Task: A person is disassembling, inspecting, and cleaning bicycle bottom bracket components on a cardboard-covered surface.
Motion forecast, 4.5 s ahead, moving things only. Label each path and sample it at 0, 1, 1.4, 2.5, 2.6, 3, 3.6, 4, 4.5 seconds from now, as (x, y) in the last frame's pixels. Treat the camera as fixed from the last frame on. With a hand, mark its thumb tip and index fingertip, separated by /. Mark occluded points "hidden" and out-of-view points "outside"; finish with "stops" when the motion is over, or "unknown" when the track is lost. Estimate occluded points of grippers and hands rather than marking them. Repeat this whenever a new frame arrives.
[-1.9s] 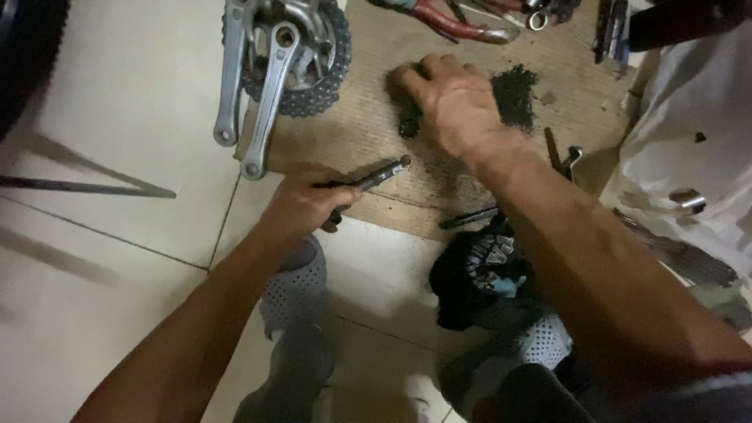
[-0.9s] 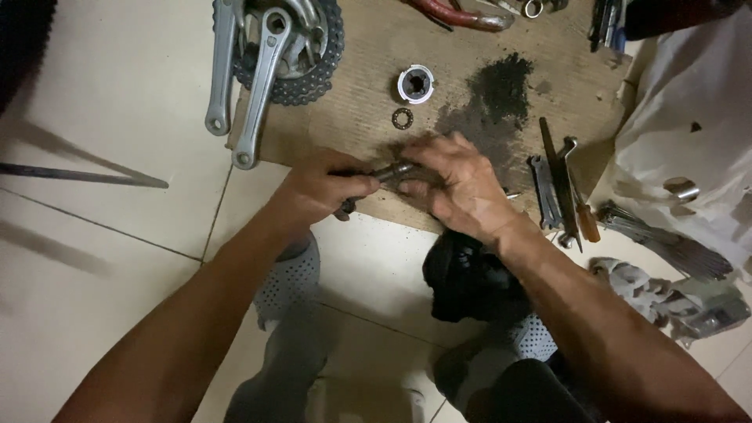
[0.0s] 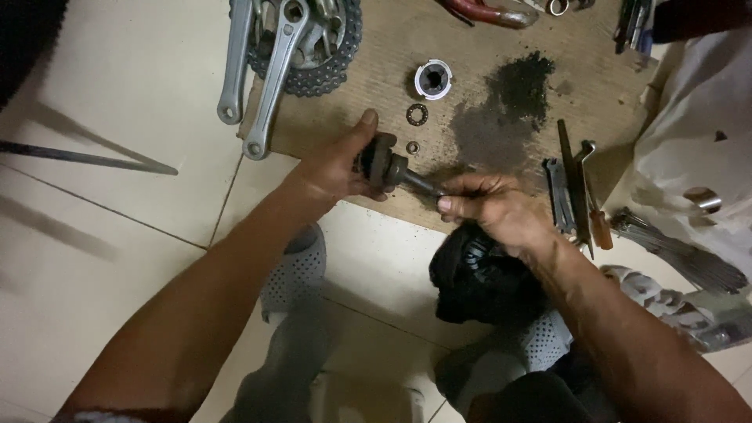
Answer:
dark steel bottom bracket spindle: (418, 182) (432, 189) (438, 188) (450, 187) (457, 184) (475, 180) (451, 188) (444, 195) (463, 181)
tarnished round bearing cup: (380, 161) (372, 149) (375, 150) (367, 148) stops
greasy dark bearing ring: (397, 170) (412, 175) (422, 174) (434, 168) (442, 165) (460, 161) (434, 171) (423, 178) (385, 156)
left hand: (373, 109)/(396, 154) (400, 150)/(383, 134) (381, 171)/(382, 127) (409, 172)/(410, 152) (409, 176)/(414, 164) (408, 178)/(400, 182) (430, 199)/(448, 148) (425, 201)/(436, 164) (400, 167)/(393, 140)
right hand: (438, 204)/(438, 195) (451, 210)/(453, 196) (458, 213)/(461, 203) (464, 208)/(466, 201) (472, 206)/(474, 200) (489, 205)/(489, 199) (468, 212)/(467, 208) (470, 222)/(468, 206) (485, 213)/(483, 208)

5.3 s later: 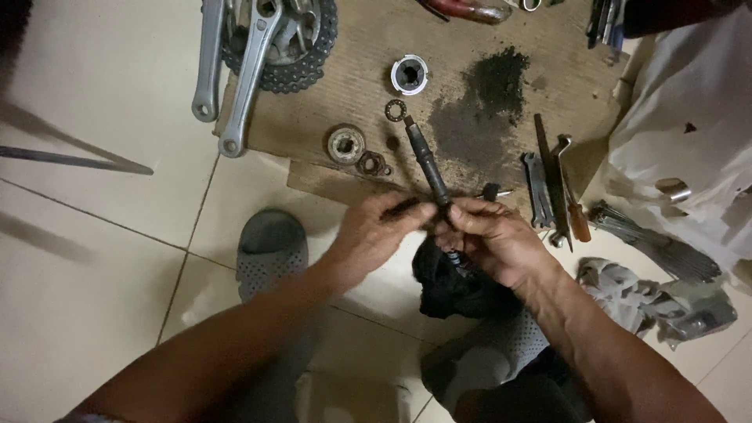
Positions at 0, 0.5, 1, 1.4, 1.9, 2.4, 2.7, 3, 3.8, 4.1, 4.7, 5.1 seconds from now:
dark steel bottom bracket spindle: (434, 176) (436, 173) (441, 198) (423, 231) (408, 227) (405, 228) (410, 219) (419, 209) (454, 156) (447, 152) (447, 151) (455, 150)
slim black-handled knife: (479, 199) (479, 199) (479, 199) (479, 199) (479, 199) (479, 199) (479, 199) (479, 199) (493, 190) (502, 193) (489, 159) (506, 154)
steel wool scrubber: hidden hidden hidden hidden hidden (531, 273) (530, 302) (544, 298) (598, 278) stops
left hand: (437, 204)/(422, 207) (441, 196)/(444, 199) (452, 228)/(455, 228) (439, 243)/(428, 244) (416, 251)/(402, 246) (413, 259)/(403, 257) (415, 253)/(402, 246) (424, 244)/(406, 235) (454, 185)/(442, 177) (445, 179)/(432, 173) (445, 174)/(431, 172) (453, 171)/(440, 178)
right hand: (449, 212)/(441, 211) (451, 211)/(441, 212) (451, 239)/(446, 248) (426, 270)/(430, 258) (489, 274)/(496, 263) (505, 273)/(531, 262) (542, 303)/(543, 282) (500, 239)/(508, 244) (467, 201)/(481, 204) (482, 195)/(485, 184) (478, 170)/(477, 165) (495, 162)/(496, 153)

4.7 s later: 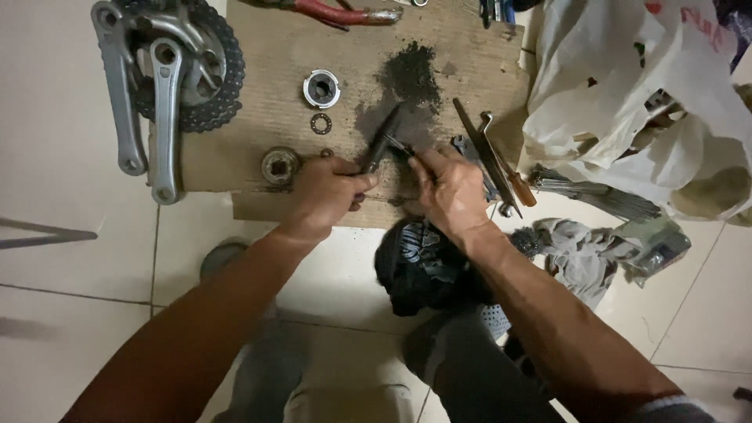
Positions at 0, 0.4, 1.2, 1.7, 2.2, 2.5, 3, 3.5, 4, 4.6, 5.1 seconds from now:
dark steel bottom bracket spindle: (376, 153) (378, 151) (382, 152) (383, 152) (385, 152) (385, 154) (387, 154) (390, 153) (389, 155) (393, 155) (396, 157)
slim black-handled knife: (409, 153) (419, 145) (417, 147) (426, 142) (420, 150) (416, 153) (422, 147) (425, 149) stops
left hand: (378, 175)/(368, 175) (381, 170)/(373, 180) (384, 175)/(367, 166) (388, 180)/(367, 167) (393, 178)/(382, 184) (386, 173)/(385, 178) (392, 176)/(380, 179) (397, 179)/(381, 176) (395, 179)/(381, 176) (398, 179)/(391, 190) (407, 181)/(391, 186)
right hand: (412, 164)/(410, 159) (422, 153)/(422, 144) (418, 155)/(419, 147) (425, 146)/(426, 140) (427, 159)/(423, 154) (421, 157)/(419, 154) (423, 149)/(424, 146) (425, 156)/(424, 158) (428, 152)/(430, 150) (427, 160)/(424, 155) (431, 157)/(432, 155)

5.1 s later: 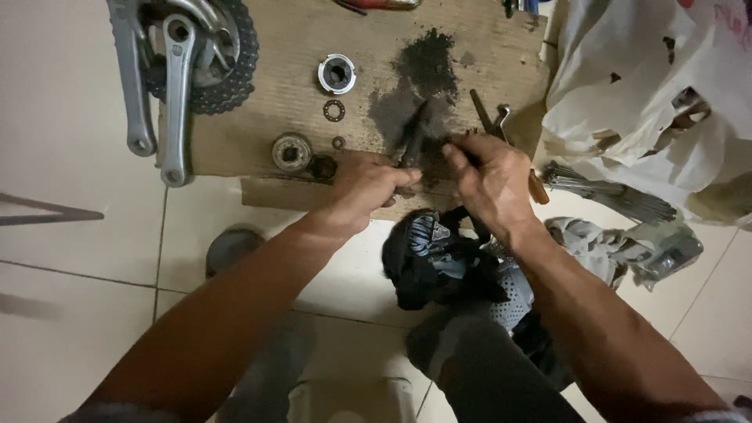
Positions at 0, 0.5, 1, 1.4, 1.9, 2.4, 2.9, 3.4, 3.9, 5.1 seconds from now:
slim black-handled knife: (448, 142) (450, 144) (452, 144) (450, 141) (453, 146) (453, 147) (459, 145) (458, 137) (467, 147) (461, 151)
left hand: (423, 174)/(405, 177) (422, 181)/(402, 180) (410, 163)/(401, 173) (418, 173)/(406, 178) (422, 171)/(406, 178) (424, 178)/(415, 185) (431, 176)/(418, 181) (435, 181)/(408, 182) (424, 194)/(410, 191) (421, 175)/(410, 175)
right hand: (449, 149)/(449, 148) (449, 151)/(447, 152) (453, 148)/(448, 144) (447, 151)/(444, 147) (456, 156)/(453, 155) (451, 157)/(449, 146) (452, 154)/(453, 150) (464, 148)/(461, 137) (474, 159)/(469, 151) (451, 156)/(449, 155)

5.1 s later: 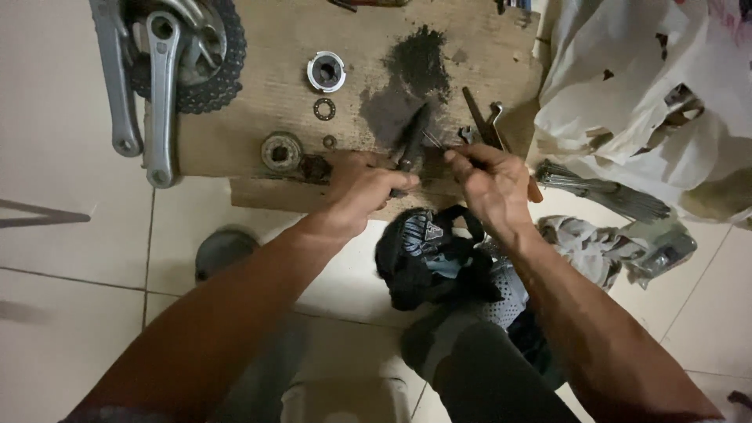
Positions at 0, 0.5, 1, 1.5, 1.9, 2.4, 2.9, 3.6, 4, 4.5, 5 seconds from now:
slim black-handled knife: (452, 150) (454, 151) (450, 156) (464, 152) (456, 154) (451, 150) (447, 145) (442, 154) (439, 152) (435, 142) (441, 141)
right hand: (443, 156)/(441, 154) (441, 159)/(439, 158) (446, 159)/(443, 160) (457, 146)/(453, 140) (450, 152)/(445, 149) (450, 155)/(447, 148) (448, 156)/(444, 153) (439, 156)/(438, 154) (433, 156)/(434, 151) (430, 142)/(430, 143) (437, 139)/(437, 140)

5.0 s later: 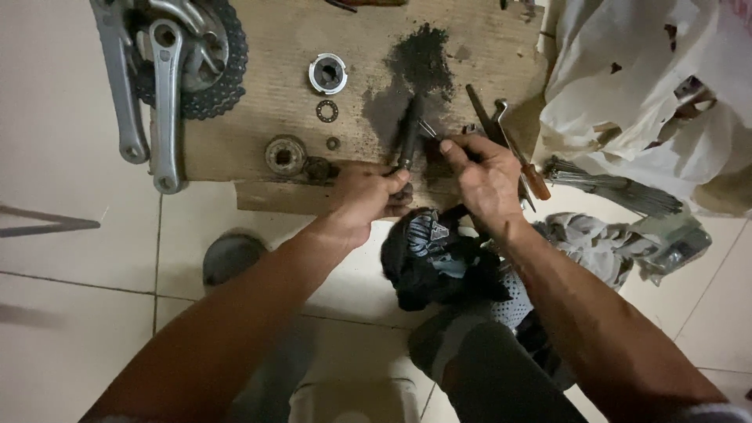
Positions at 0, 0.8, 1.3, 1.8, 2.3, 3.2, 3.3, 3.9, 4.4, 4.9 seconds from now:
slim black-handled knife: (444, 141) (443, 136) (450, 133) (449, 144) (449, 137) (444, 121) (445, 137) (444, 126) (451, 136) (456, 140)
left hand: (408, 171)/(408, 177) (409, 175)/(404, 173) (412, 175)/(397, 176) (412, 173)/(397, 174) (412, 176)/(400, 175) (406, 179)/(394, 178) (411, 179)/(399, 182) (409, 179)/(396, 175) (408, 184)/(388, 171) (410, 172)/(404, 173)
right hand: (440, 139)/(441, 140) (443, 134)/(439, 131) (450, 132)/(447, 126) (452, 147)/(447, 146) (435, 117)/(438, 117) (437, 123)/(443, 122) (438, 125)/(444, 124) (442, 127)/(441, 128) (442, 133)/(447, 131) (449, 140)/(450, 140)

